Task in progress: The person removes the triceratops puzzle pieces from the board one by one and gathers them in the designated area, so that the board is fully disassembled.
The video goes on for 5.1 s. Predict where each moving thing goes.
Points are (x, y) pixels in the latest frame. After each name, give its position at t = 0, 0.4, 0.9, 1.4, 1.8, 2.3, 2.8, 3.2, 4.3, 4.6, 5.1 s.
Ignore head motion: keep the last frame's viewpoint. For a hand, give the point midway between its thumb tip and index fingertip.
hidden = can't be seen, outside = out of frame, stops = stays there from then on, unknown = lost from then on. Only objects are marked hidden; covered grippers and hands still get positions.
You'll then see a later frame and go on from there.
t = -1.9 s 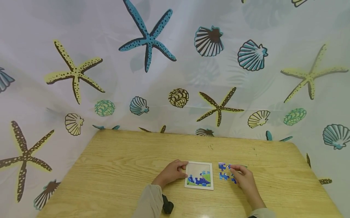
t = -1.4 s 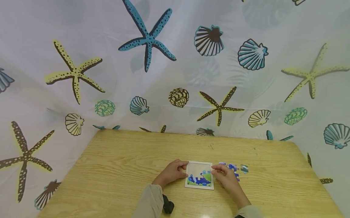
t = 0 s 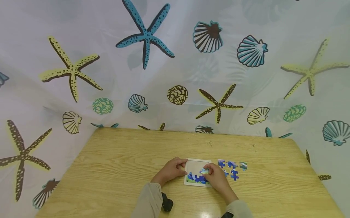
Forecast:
light blue and green puzzle edge piece: (205, 172) (206, 172) (206, 171) (206, 172) (206, 171) (220, 168) (240, 169) (244, 175) stops
right hand: (191, 165) (192, 165) (193, 163) (194, 165) (194, 163) (208, 160) (226, 161) (229, 165) (228, 163) (219, 163) (198, 165)

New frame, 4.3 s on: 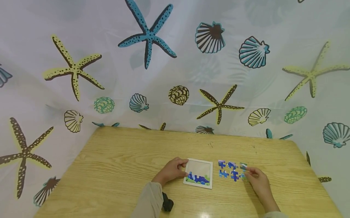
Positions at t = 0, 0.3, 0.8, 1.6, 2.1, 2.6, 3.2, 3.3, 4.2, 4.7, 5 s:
blue dinosaur-head puzzle corner piece: (190, 177) (190, 177) (190, 177) (189, 177) (191, 179) (191, 179) (191, 179) (192, 179) (223, 185) (225, 187) (227, 186)
right hand: (229, 164) (219, 163) (198, 165) (180, 168) (180, 170) (181, 170) (183, 167) (184, 167) (210, 172) stops

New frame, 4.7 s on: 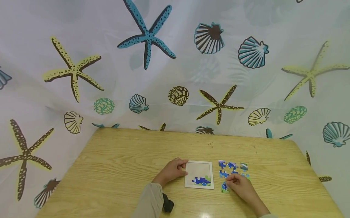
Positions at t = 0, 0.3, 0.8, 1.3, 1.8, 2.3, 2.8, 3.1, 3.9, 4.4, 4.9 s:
dark blue puzzle edge piece: (199, 180) (199, 180) (199, 180) (198, 181) (199, 181) (199, 181) (198, 180) (199, 180) (200, 180) (229, 179) (238, 186)
right hand: (212, 174) (212, 172) (196, 171) (189, 173) (189, 174) (189, 174) (189, 174) (190, 173) (192, 171) (217, 169) (224, 175)

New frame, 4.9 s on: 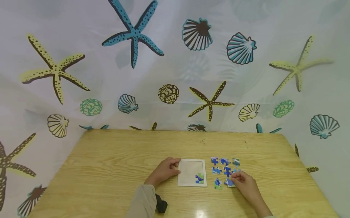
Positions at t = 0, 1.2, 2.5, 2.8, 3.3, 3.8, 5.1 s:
green and blue puzzle corner piece: (200, 179) (200, 179) (199, 179) (199, 179) (199, 178) (198, 178) (226, 171)
right hand: (217, 171) (213, 170) (187, 171) (187, 171) (187, 171) (186, 171) (211, 165)

